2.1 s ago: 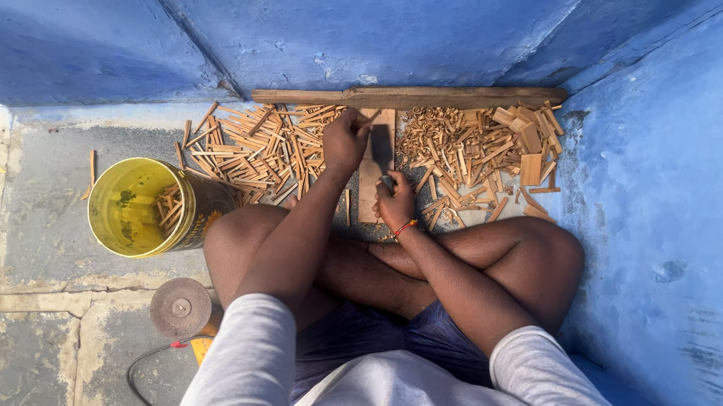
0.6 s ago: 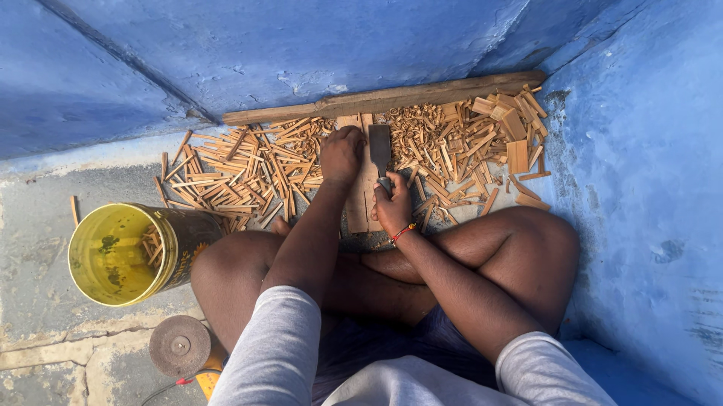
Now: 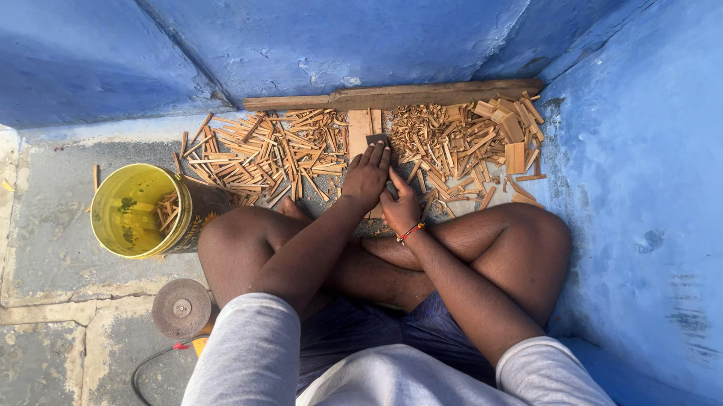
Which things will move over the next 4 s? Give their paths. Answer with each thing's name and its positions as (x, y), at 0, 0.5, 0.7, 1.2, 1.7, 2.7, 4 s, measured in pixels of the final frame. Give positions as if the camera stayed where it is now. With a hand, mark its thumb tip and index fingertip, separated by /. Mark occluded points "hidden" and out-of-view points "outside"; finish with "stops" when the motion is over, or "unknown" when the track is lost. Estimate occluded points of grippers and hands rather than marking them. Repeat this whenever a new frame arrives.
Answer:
wide-bladed chisel: (384, 174) (380, 160) (378, 149) (372, 145) (403, 156) (394, 160) (377, 167)
left hand: (380, 177)/(385, 147) (373, 164)/(377, 135) (370, 148)/(375, 123) (361, 152)/(360, 124) (362, 145)/(369, 137) (367, 139)/(370, 136) (375, 166)/(379, 139)
right hand: (380, 192)/(389, 166) (378, 176)/(380, 153) (374, 167)/(378, 145) (366, 160)/(373, 140) (397, 172)/(409, 153) (389, 175)/(397, 157) (376, 186)/(377, 168)

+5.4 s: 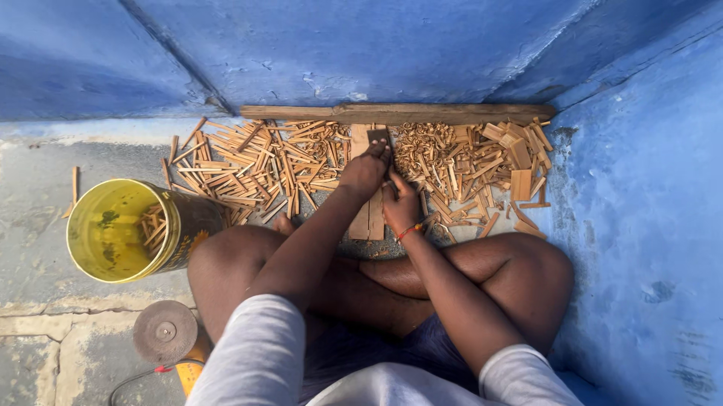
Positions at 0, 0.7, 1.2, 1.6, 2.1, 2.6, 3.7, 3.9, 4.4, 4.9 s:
wide-bladed chisel: (385, 168) (385, 162) (386, 182) (383, 162) (389, 155) (412, 160) (381, 167) (380, 169) (380, 174) (380, 176)
thin wooden stick: (377, 132) (377, 132) (377, 132) (377, 132) (377, 132) (384, 135) (374, 102) (380, 107) (391, 125) (388, 127)
left hand: (377, 167)/(386, 145) (375, 163)/(386, 141) (381, 178)/(382, 157) (377, 159)/(380, 138) (369, 143)/(360, 115) (376, 132)/(377, 128) (371, 110)/(374, 94) (373, 117)/(370, 75) (370, 115)/(388, 112) (386, 137)/(383, 102)
right hand: (385, 191)/(389, 176) (378, 183)/(385, 161) (385, 199)/(389, 182) (381, 181)/(384, 163) (389, 178)/(395, 158) (410, 176)/(416, 160) (377, 187)/(384, 165) stops

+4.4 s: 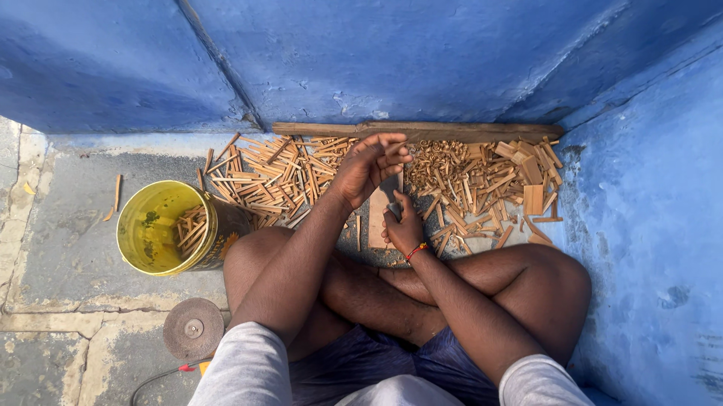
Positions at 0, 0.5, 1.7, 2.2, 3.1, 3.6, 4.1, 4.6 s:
wide-bladed chisel: (391, 197) (391, 200) (390, 197) (375, 197) (406, 191) (407, 195) (400, 205) (394, 191)
thin wooden stick: (402, 149) (399, 152) (375, 137) (360, 144) (385, 172) (386, 162) (389, 157) (389, 157)
left hand: (382, 140)/(399, 137) (397, 160)/(394, 129) (375, 137)/(382, 140) (356, 154)/(362, 137) (380, 188)/(382, 184) (386, 169)/(389, 160) (395, 209)/(404, 180) (391, 192)/(395, 167)
right hand: (385, 211)/(394, 192) (384, 213)/(393, 194) (386, 216)/(395, 197) (376, 216)/(378, 198) (400, 205)/(408, 192) (400, 211)/(410, 196) (396, 223)/(402, 201) (390, 210)/(395, 193)

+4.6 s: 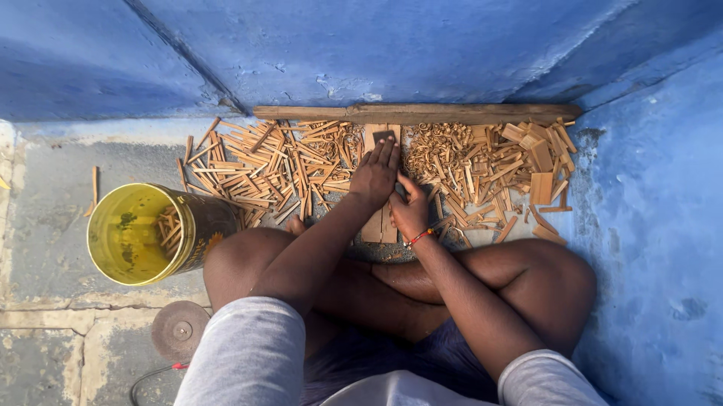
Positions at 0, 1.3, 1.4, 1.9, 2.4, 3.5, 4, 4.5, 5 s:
wide-bladed chisel: (393, 171) (384, 166) (392, 162) (422, 165) (394, 168) (398, 171) (379, 170) (413, 171) (414, 166)
thin wooden stick: (387, 131) hidden hidden (389, 136) (388, 129) (383, 132) (358, 136) (386, 138) (396, 131)
left hand: (390, 172)/(394, 144) (365, 153)/(352, 120) (376, 150)/(354, 115) (388, 145)/(386, 140) (375, 130)/(389, 130) (376, 130)/(383, 124) (354, 137)/(362, 132) (384, 146)/(384, 139) (391, 144)/(394, 141)
right hand: (388, 192)/(394, 172) (385, 184)/(389, 165) (389, 184)/(396, 163) (417, 183)/(424, 166) (389, 186)/(396, 167) (392, 193)/(402, 171) (375, 192)/(384, 171) (404, 188)/(415, 172) (407, 185)/(416, 170)

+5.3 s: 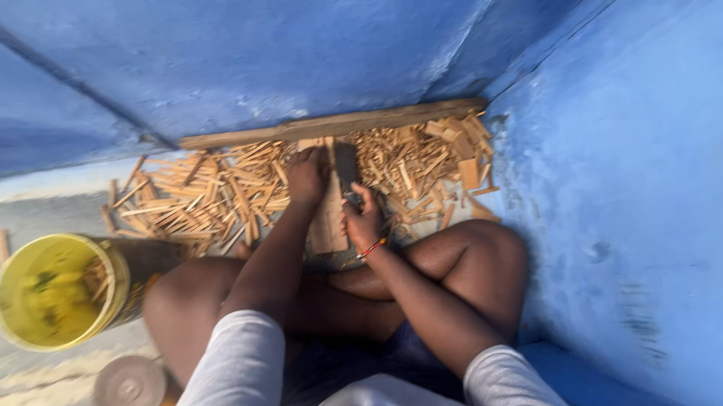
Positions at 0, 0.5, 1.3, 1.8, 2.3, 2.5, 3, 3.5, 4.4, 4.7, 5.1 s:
wide-bladed chisel: (349, 183) (342, 198) (329, 176) (340, 175) (348, 178) (331, 178) (338, 168) (344, 141) (335, 112) (328, 111) (343, 97)
thin wooden stick: (327, 151) (324, 147) (319, 150) (317, 151) (315, 148) (315, 131) (294, 168) (197, 165) hidden hidden hidden
left hand: (329, 167)/(325, 148) (337, 197)/(336, 163) (322, 170)/(321, 142) (325, 169)/(308, 147) (310, 148)/(311, 144) (318, 142)/(313, 131) (290, 169)/(284, 148) (188, 160)/(173, 142) outside (62, 140)/(41, 105) (252, 159)/(232, 160)
right hand: (342, 203)/(350, 185) (340, 216)/(344, 191) (325, 195)/(332, 174) (335, 200)/(344, 179) (341, 192)/(350, 176) (327, 195)/(335, 176) (331, 181)/(339, 163) (332, 155)/(345, 135) (331, 129)/(341, 106) (325, 126)/(332, 104) (337, 110)/(344, 93)

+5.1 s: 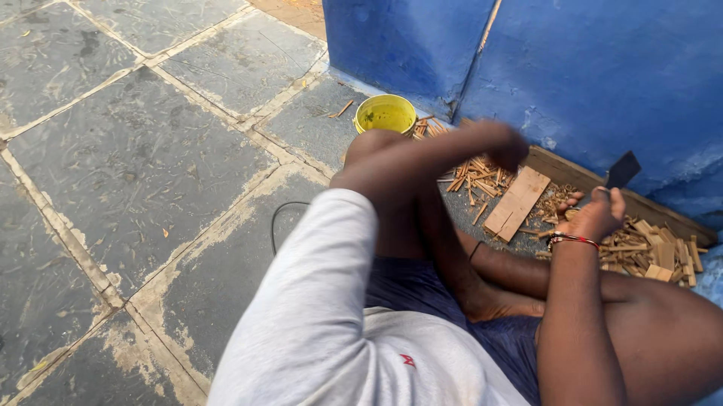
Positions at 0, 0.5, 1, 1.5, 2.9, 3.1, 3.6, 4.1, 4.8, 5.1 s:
wide-bladed chisel: (610, 187) (602, 181) (568, 188) (563, 177) (544, 197) (541, 211) (532, 217) (513, 220) (508, 222) (507, 223)
left hand: (513, 175)/(497, 169) (505, 238)/(492, 236) (499, 243)/(488, 241) (501, 250)/(490, 248) (489, 257)/(480, 257) (487, 272)/(479, 272) (467, 283)/(467, 284) (456, 149)/(459, 148) (439, 153)/(434, 149) (443, 153)/(439, 146)
right hand: (599, 191)/(612, 187) (590, 185)/(605, 183) (560, 193)/(572, 189) (555, 184)/(567, 180) (536, 203)/(548, 200) (529, 216)/(544, 214) (522, 222)/(534, 219) (504, 227)/(514, 222) (496, 232)/(510, 226) (493, 233)/(509, 227)

